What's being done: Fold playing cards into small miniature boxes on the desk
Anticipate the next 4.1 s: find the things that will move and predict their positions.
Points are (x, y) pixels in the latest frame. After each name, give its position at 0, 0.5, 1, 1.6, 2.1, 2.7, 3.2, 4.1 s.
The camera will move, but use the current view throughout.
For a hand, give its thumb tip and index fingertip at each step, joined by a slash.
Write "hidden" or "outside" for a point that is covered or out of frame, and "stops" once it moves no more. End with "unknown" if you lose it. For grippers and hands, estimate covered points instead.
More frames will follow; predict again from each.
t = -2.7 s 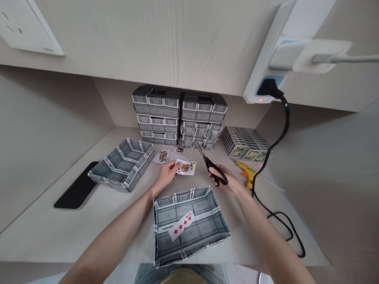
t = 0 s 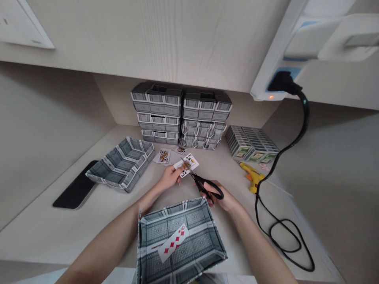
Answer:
black-handled scissors: (201, 181) (199, 182) (199, 182) (199, 183) (200, 184) (199, 184) (210, 170) (217, 173)
left hand: (185, 168)/(182, 175) (184, 168)/(182, 175) (184, 168)/(182, 176) (183, 168)/(182, 176) (183, 169)/(182, 177) (181, 167)/(183, 171) (185, 169)/(186, 170) (188, 170)/(183, 165)
right hand: (204, 184)/(195, 186) (203, 186)/(195, 186) (202, 187)/(199, 190) (201, 188)/(200, 192) (200, 189)/(199, 192) (199, 192)/(197, 192) (208, 180)/(210, 172) (204, 181)/(199, 177)

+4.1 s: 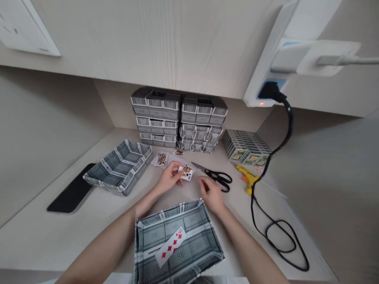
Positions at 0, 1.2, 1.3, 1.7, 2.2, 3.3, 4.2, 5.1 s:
left hand: (186, 172)/(182, 168) (187, 180)/(186, 168) (188, 181)/(187, 168) (189, 182)/(188, 173) (190, 180)/(188, 178) (191, 181)/(188, 179) (190, 181)/(188, 180) (187, 175)/(191, 170)
right hand: (202, 183)/(197, 179) (190, 180)/(190, 168) (191, 181)/(190, 169) (192, 182)/(191, 173) (192, 178)/(191, 177) (192, 176)/(195, 178) (190, 178)/(191, 173) (188, 176)/(187, 181)

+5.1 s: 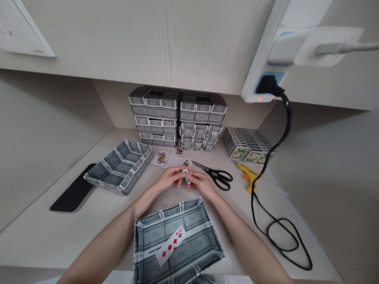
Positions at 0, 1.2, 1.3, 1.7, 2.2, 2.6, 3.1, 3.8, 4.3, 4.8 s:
left hand: (187, 174)/(191, 169) (185, 170)/(190, 168) (185, 170)/(190, 168) (185, 169)/(190, 170) (188, 172)/(190, 168) (186, 171)/(188, 170) (187, 174)/(185, 181) (191, 181)/(188, 185) (189, 178)/(186, 187) (189, 177)/(186, 186)
right hand: (187, 175)/(187, 179) (185, 176)/(187, 181) (185, 176)/(187, 182) (186, 175)/(187, 181) (192, 170)/(188, 176) (191, 171)/(190, 180) (192, 170)/(193, 183) stops

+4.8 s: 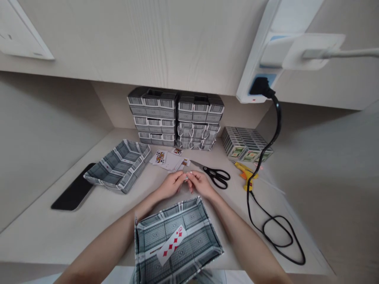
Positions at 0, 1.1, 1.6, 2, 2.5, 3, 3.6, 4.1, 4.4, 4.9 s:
right hand: (188, 174)/(189, 184) (188, 173)/(190, 182) (189, 172)/(190, 181) (189, 172)/(190, 182) (190, 174)/(189, 176) (191, 172)/(192, 176) (191, 172)/(192, 177) (190, 172)/(192, 178) (189, 172)/(192, 179) (188, 175)/(188, 178)

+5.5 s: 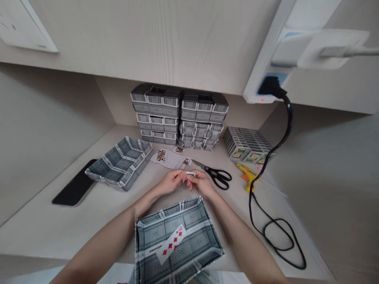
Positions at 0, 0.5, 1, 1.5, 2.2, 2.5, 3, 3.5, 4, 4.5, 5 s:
black-suit face playing card: (189, 174) (187, 175) (187, 175) (187, 173) (186, 176) (186, 172) (184, 170) (185, 169) (185, 171) (182, 166) (179, 163)
left hand: (186, 173)/(183, 183) (185, 171)/(181, 182) (188, 175)/(182, 184) (187, 173)/(181, 182) (188, 177)/(185, 185) (187, 171)/(187, 179) (184, 170)/(183, 174) (186, 171)/(185, 175) (185, 171)/(185, 175) (184, 169)/(181, 168) (181, 165)/(179, 167)
right hand: (188, 176)/(189, 180) (190, 178)/(186, 181) (189, 181)/(186, 183) (189, 179)/(187, 181) (188, 183)/(187, 185) (191, 172)/(187, 180) (190, 174)/(186, 177) (190, 174)/(186, 175) (190, 173)/(188, 176) (216, 175)/(210, 170) (218, 177)/(220, 169)

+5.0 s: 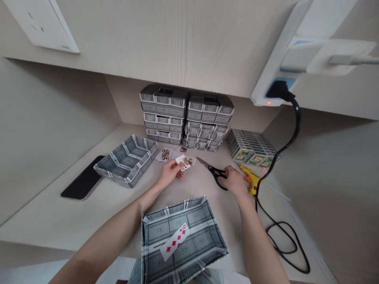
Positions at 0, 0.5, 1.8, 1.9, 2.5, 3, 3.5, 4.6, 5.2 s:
black-handled scissors: (214, 171) (213, 169) (199, 177) (198, 178) (197, 178) stops
right hand: (221, 178)/(223, 171) (217, 176)/(221, 166) (201, 181)/(200, 185) (200, 180)/(198, 185) (200, 180)/(197, 185) (199, 181)/(194, 183) (199, 180)/(193, 184) (197, 182)/(193, 184) (196, 183)/(194, 185)

